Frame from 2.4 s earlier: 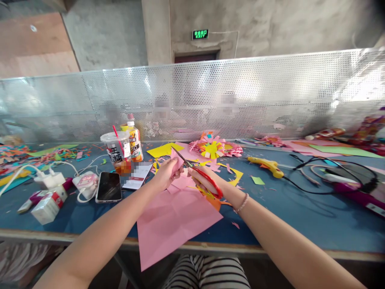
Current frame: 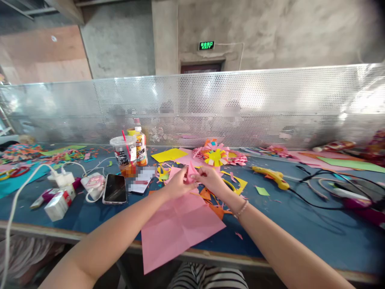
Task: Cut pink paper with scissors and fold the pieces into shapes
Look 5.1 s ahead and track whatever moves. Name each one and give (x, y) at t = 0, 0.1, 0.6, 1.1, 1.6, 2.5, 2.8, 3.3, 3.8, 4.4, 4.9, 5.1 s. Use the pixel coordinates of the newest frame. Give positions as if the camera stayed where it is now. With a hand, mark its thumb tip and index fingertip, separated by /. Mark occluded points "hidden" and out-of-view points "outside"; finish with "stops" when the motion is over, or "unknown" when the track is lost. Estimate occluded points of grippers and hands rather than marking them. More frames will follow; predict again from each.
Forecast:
left hand: (197, 183)/(194, 175) (197, 181)/(195, 175) (186, 174)/(187, 167) (185, 173)/(186, 169) (192, 179)/(193, 176) (188, 173)/(189, 168) (187, 174)/(188, 169) (189, 175)/(190, 168) (187, 178)/(189, 172) (189, 171)/(188, 166) stops
right hand: (191, 176)/(200, 179) (192, 175)/(202, 179) (196, 174)/(198, 173) (196, 172)/(194, 169) (199, 168)/(198, 163) (195, 174)/(197, 174) (197, 173)/(194, 169) (195, 175)/(192, 172) (200, 175)/(194, 171) (196, 173)/(194, 163) stops

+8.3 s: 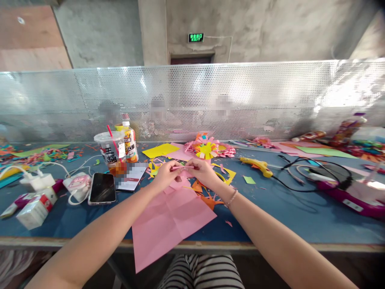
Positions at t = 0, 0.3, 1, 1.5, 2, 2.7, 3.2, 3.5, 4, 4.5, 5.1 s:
small pink paper piece: (183, 169) (183, 169) (183, 167) (183, 168) (183, 170) (184, 171) (184, 168) (183, 171) (183, 172) (173, 168) (179, 165)
left hand: (185, 168)/(183, 169) (184, 167)/(183, 167) (182, 169)/(178, 168) (182, 165)/(181, 166) (183, 166)/(183, 168) (182, 167)/(180, 170) (180, 163)/(178, 166) (183, 167)/(181, 171) (182, 166)/(181, 171) (175, 162)/(176, 165) (177, 164)/(178, 165)
right hand: (185, 168)/(185, 169) (186, 166)/(186, 168) (187, 167)/(187, 166) (185, 168)/(185, 168) (186, 167)/(185, 170) (189, 168)/(185, 167) (186, 169)/(186, 168) (187, 170)/(183, 169) (188, 169)/(186, 172) (198, 161)/(194, 160) (188, 165)/(187, 162)

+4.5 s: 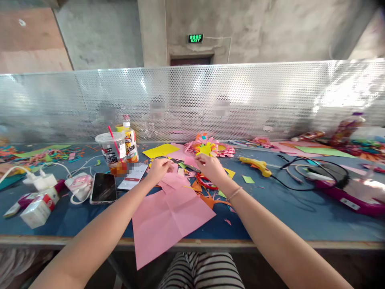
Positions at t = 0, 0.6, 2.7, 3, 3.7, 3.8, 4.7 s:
red and yellow scissors: (202, 179) (202, 179) (191, 172) (191, 172) (189, 173) (189, 173) hidden
left hand: (175, 162)/(176, 165) (177, 164)/(177, 165) (171, 157)/(170, 161) (170, 157)/(169, 160) (172, 158)/(171, 161) stops
right hand: (197, 161)/(193, 160) (187, 165)/(187, 162) (184, 171)/(187, 181) unknown

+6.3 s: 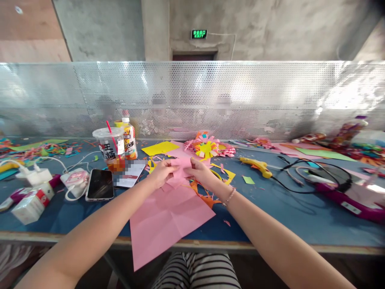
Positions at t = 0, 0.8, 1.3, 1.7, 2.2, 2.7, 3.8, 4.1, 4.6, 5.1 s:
left hand: (182, 169)/(183, 163) (179, 169)/(183, 164) (180, 166)/(180, 159) (180, 163)/(177, 160) (179, 162)/(177, 162) (181, 165)/(179, 163) (179, 163)/(178, 164) (177, 161)/(177, 163) (176, 162)/(179, 160) (178, 163)/(175, 158)
right hand: (184, 170)/(185, 167) (190, 164)/(189, 164) (185, 165)/(187, 160) (185, 163)/(190, 163) (185, 164)/(191, 164) (185, 166)/(186, 164) (189, 166)/(184, 161) (188, 167)/(183, 163) (185, 169)/(185, 166) (183, 170)/(186, 167)

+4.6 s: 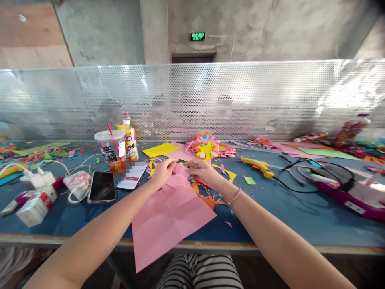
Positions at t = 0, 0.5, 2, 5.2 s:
red and yellow scissors: (203, 182) (203, 182) (203, 182) (196, 171)
small pink paper piece: (182, 169) (180, 166) (183, 168) (174, 163)
left hand: (177, 164)/(180, 162) (179, 165)/(176, 159) (187, 178)/(185, 172) (174, 159)/(171, 166)
right hand: (186, 170)/(186, 167) (184, 171)/(187, 169) (185, 172)/(190, 177) (190, 172)/(190, 175)

